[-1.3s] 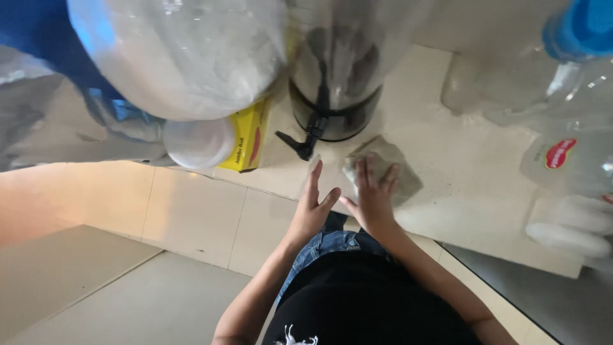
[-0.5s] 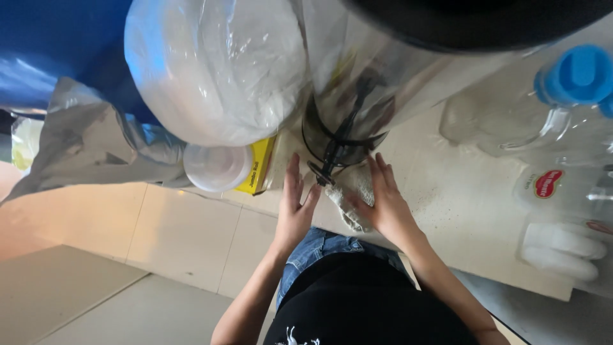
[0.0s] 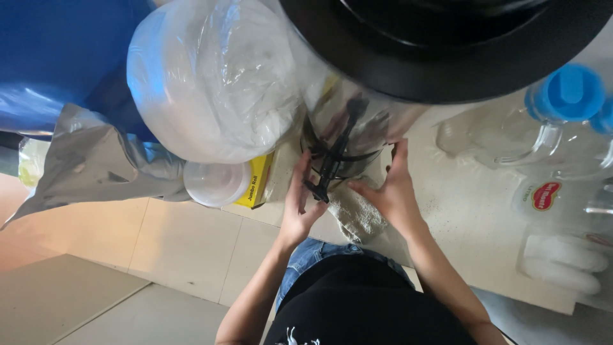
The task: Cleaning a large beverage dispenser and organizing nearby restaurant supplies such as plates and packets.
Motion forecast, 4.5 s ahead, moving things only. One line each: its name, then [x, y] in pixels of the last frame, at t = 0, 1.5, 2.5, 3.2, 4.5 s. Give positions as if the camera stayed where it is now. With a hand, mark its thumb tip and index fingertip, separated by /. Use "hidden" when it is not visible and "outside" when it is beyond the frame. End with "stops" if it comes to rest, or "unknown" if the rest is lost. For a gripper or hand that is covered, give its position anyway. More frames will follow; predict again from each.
grey-green cleaning cloth: [357, 213] [357, 213] [357, 213] [369, 184] [393, 213]
clear beverage dispenser with black base and tap: [359, 105] [445, 95] [456, 74] [443, 81] [443, 81]
left hand: [324, 205]/[305, 155] [409, 180]/[376, 128] [411, 176]/[390, 121] [377, 225]/[380, 197] [413, 267]/[410, 246]
right hand: [345, 185]/[388, 131] [410, 161]/[451, 138] [408, 172]/[459, 142] [370, 212]/[378, 187] [413, 255]/[402, 233]

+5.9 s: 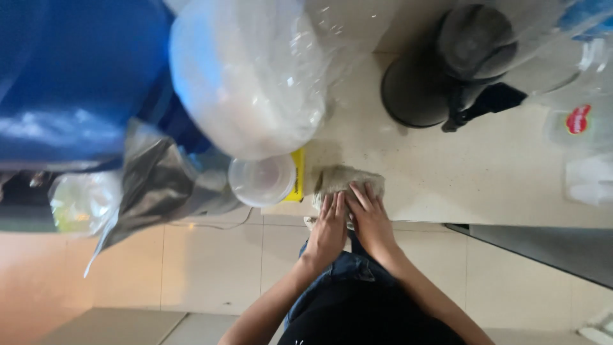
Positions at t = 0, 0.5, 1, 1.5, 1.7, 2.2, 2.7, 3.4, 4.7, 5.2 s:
grey-green cleaning cloth: [348, 188] [348, 177] [347, 144] [348, 102] [344, 86] hidden hidden [337, 137] [336, 179] [335, 155]
left hand: [342, 223]/[339, 194] [351, 216]/[343, 186] [349, 186]/[343, 157] [344, 147]/[338, 122] [343, 133]/[339, 107] [347, 109]/[342, 85] [347, 109]/[342, 85] [340, 174]/[334, 154] [341, 210]/[330, 186] [338, 189]/[333, 166]
right hand: [352, 217]/[347, 193] [351, 206]/[352, 175] [352, 179]/[350, 143] [349, 138]/[347, 102] [350, 126]/[342, 102] [355, 107]/[348, 96] [353, 115]/[349, 106] [338, 159]/[342, 131] [339, 202]/[339, 172] [338, 176]/[341, 147]

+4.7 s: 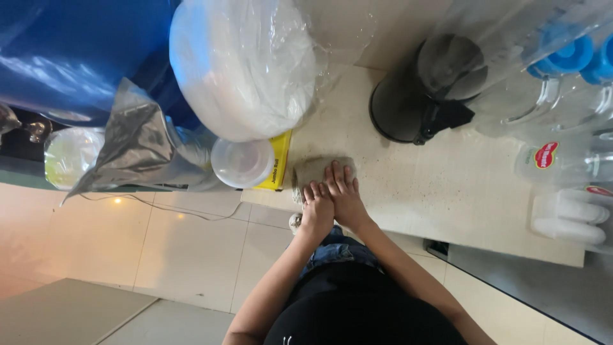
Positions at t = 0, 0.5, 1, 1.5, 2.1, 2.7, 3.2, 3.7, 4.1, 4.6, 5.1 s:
grey-green cleaning cloth: [323, 176] [326, 152] [336, 112] [332, 93] [326, 130] [324, 170] [296, 189] stops
stack of white plates in plastic bag: [243, 65] [243, 65] [243, 65] [243, 65] [243, 65] [243, 65] [243, 65] [243, 65] [243, 65] [227, 61] [223, 56]
left hand: [326, 208]/[318, 183] [326, 187]/[323, 164] [328, 151]/[324, 135] [330, 136]/[328, 124] [327, 164]/[323, 155] [329, 203]/[326, 186] [307, 187]/[293, 159] [243, 149]/[185, 122] [237, 138]/[173, 111] [259, 119]/[149, 92] [253, 112]/[152, 85]
right hand: [325, 199]/[328, 170] [327, 174]/[333, 146] [331, 146]/[330, 116] [332, 135]/[329, 112] [325, 155]/[332, 126] [323, 195]/[331, 163] [322, 179]/[333, 145] [297, 149]/[316, 112] [296, 136]/[314, 101] [301, 100]/[323, 100] [285, 103]/[299, 79]

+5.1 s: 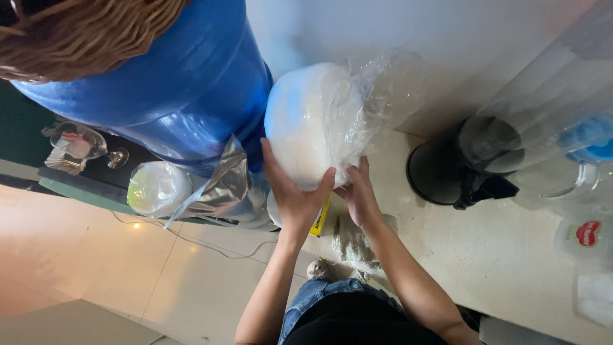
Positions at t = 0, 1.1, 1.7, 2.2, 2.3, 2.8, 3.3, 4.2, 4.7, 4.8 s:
stack of white plates in plastic bag: [315, 127] [341, 239] [448, 342] outside outside [507, 311] [525, 315] [520, 294] [504, 278] [504, 278]
left hand: [332, 172]/[262, 142] outside/[257, 301] outside outside outside outside/[456, 334] outside/[491, 308] outside/[488, 302] outside/[480, 326] outside/[463, 334]
right hand: [348, 166]/[358, 146] [375, 297]/[386, 267] outside outside outside outside/[577, 344] outside [595, 337]/[585, 316] outside outside

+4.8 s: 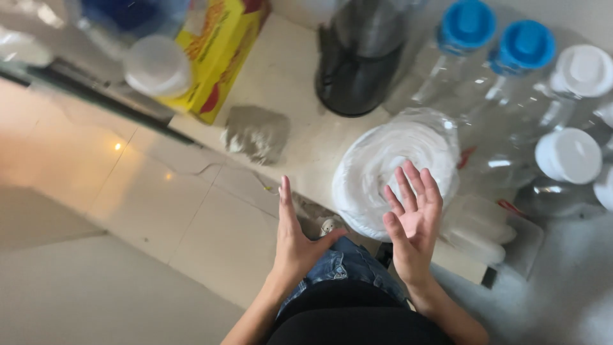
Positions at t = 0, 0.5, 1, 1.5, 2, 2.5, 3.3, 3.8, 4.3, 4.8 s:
small round translucent lidded container: [158, 66] [158, 66] [158, 66] [158, 66] [158, 66] [158, 66] [158, 66] [158, 87] [162, 87] [165, 90]
left hand: [344, 233]/[281, 180] [246, 257]/[188, 230] [128, 254]/[100, 232] [75, 224]/[58, 201] [71, 180]/[57, 156] [84, 145]/[70, 123] [107, 110]/[88, 80] [107, 103]/[98, 72] [115, 105]/[104, 66] [107, 106]/[104, 58]
right hand: [387, 215]/[426, 169] [275, 232]/[292, 178] [154, 236]/[162, 185] [96, 210]/[103, 164] [105, 165]/[117, 122] [116, 132]/[129, 89] [114, 99]/[128, 58] [124, 93]/[142, 55] [119, 89]/[148, 58] [123, 92]/[161, 69]

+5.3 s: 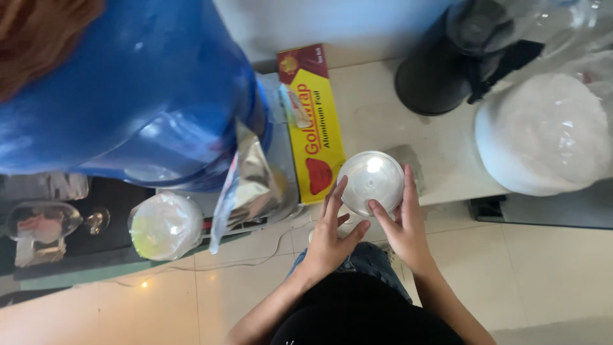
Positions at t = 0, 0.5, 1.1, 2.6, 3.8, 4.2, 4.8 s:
small round translucent lidded container: [372, 184] [437, 203] [575, 264] outside [589, 107] [551, 112] [549, 104]
left hand: [369, 226]/[342, 176] [423, 246]/[405, 191] [545, 305]/[516, 238] outside/[595, 185] [606, 150]/[545, 107] [573, 144]/[518, 115] [558, 131]/[513, 109]
right hand: [373, 204]/[408, 166] [431, 223]/[468, 191] [561, 284]/[599, 260] outside [583, 130]/[591, 100] [549, 127]/[543, 102] [552, 118]/[547, 96]

